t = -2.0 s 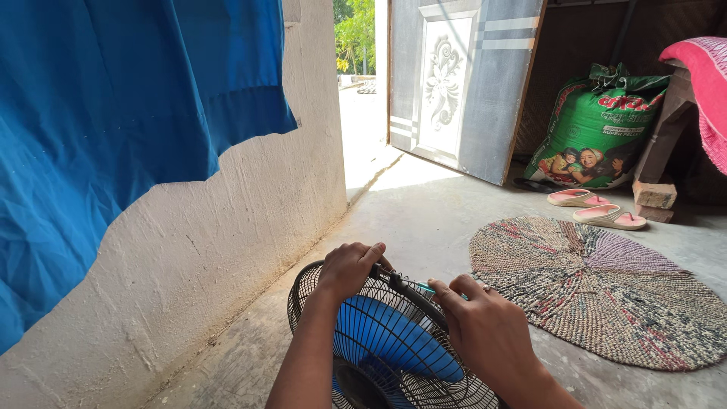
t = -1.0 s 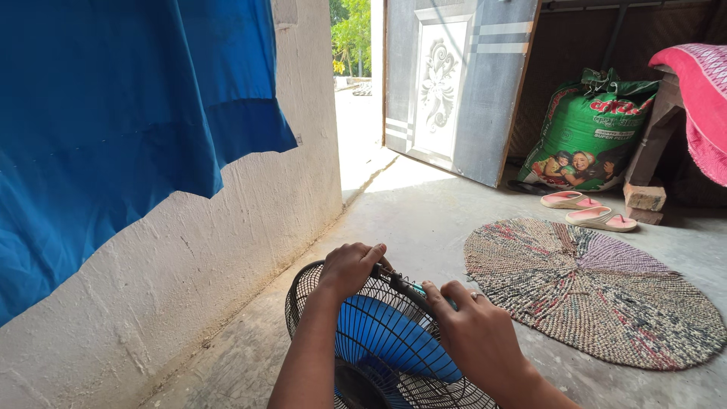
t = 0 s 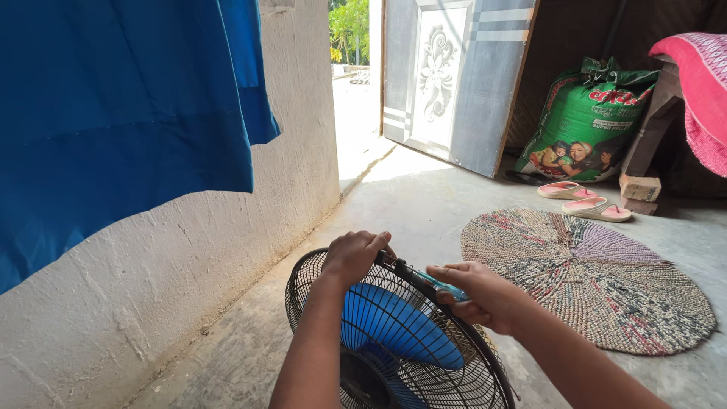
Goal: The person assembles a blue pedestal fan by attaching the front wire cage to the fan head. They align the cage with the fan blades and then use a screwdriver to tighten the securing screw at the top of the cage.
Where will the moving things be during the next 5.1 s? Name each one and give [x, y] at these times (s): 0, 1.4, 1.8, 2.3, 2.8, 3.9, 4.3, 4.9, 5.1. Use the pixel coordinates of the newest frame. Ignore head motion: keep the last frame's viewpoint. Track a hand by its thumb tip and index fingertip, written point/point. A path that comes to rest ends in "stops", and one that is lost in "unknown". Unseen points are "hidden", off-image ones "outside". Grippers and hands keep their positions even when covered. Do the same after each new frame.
teal-handled screwdriver: [443, 286] [447, 284] [436, 284] [463, 295] [444, 285] [446, 280] [436, 281] [442, 283] [442, 284]
left hand: [387, 233]/[389, 257] [392, 234]/[395, 256] [383, 235]/[392, 242] [386, 237]/[392, 246] stops
right hand: [431, 275]/[427, 287] [438, 276]/[433, 291] [428, 296]/[438, 287] [435, 273]/[438, 285] [444, 300]/[426, 276] [455, 293]/[447, 275] [450, 304]/[443, 277] [452, 299]/[459, 288] [461, 305]/[459, 283]

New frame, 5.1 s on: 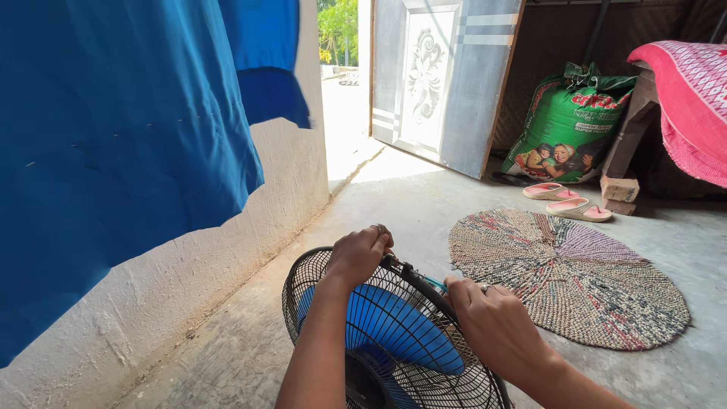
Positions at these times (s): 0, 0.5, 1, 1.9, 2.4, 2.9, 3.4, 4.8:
right hand: [457, 305]/[455, 283] [465, 305]/[452, 274] [454, 303]/[447, 284] [438, 283]/[451, 300] [435, 292]/[444, 287] [439, 282]/[437, 297] [444, 288]/[448, 275] [434, 295]/[443, 293]

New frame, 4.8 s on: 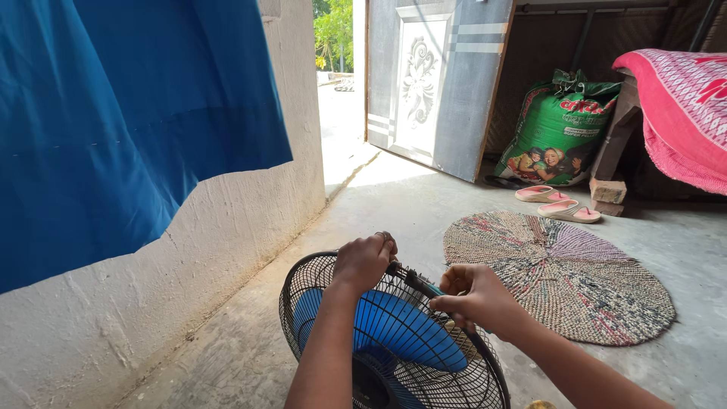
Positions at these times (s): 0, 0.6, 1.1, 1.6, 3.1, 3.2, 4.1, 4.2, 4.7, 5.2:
blue-bladed fan with black wire cage: [390, 345] [391, 345] [390, 346] [392, 349] [389, 348] [389, 350] [376, 341] stops
teal-handled screwdriver: [437, 292] [436, 290] [439, 295] [434, 288] [431, 292] [432, 288] [427, 303] [425, 307] [412, 300] [409, 298]
right hand: [432, 299]/[441, 296] [439, 289]/[444, 297] [435, 304]/[437, 296] [440, 293]/[434, 297] [446, 307]/[440, 283] [442, 298]/[440, 285] [424, 313]/[421, 289] [421, 315]/[418, 293] [415, 316]/[411, 288] [414, 313]/[410, 288]

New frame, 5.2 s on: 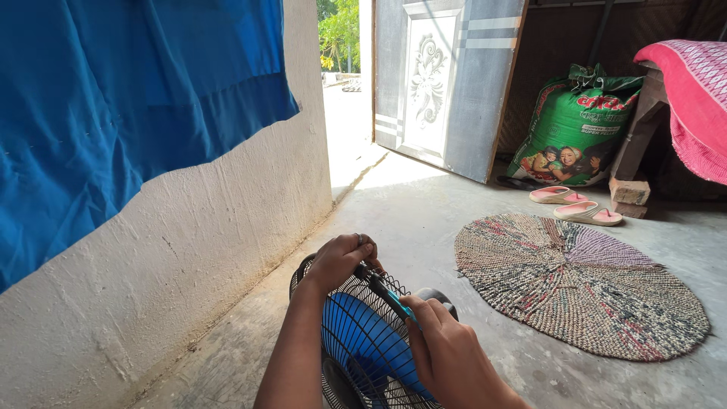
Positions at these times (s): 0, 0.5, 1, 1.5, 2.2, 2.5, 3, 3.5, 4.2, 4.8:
blue-bladed fan with black wire cage: [370, 350] [369, 350] [371, 352] [369, 350] [383, 357] stops
teal-handled screwdriver: [406, 309] [404, 308] [397, 300] [398, 302] [419, 294] [419, 299] [442, 299] [422, 288] [423, 288] [430, 292]
right hand: [411, 325]/[407, 298] [408, 325]/[407, 297] [419, 334]/[409, 298] [404, 323]/[412, 307] [430, 297]/[429, 300] [423, 309]/[433, 306] [431, 289]/[430, 293] [427, 290]/[433, 307] [427, 291]/[434, 292] [427, 303]/[431, 291]

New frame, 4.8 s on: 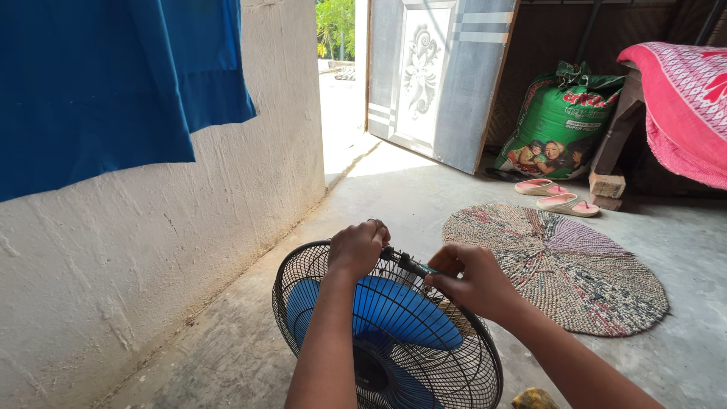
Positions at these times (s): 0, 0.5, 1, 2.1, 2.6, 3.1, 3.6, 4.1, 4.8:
right hand: [426, 280]/[430, 269] [432, 272]/[431, 273] [437, 291]/[435, 274] [436, 277]/[436, 266] [441, 263]/[435, 272] [431, 272]/[438, 270] [426, 259]/[431, 279] [425, 271]/[432, 267] [421, 277]/[429, 271]

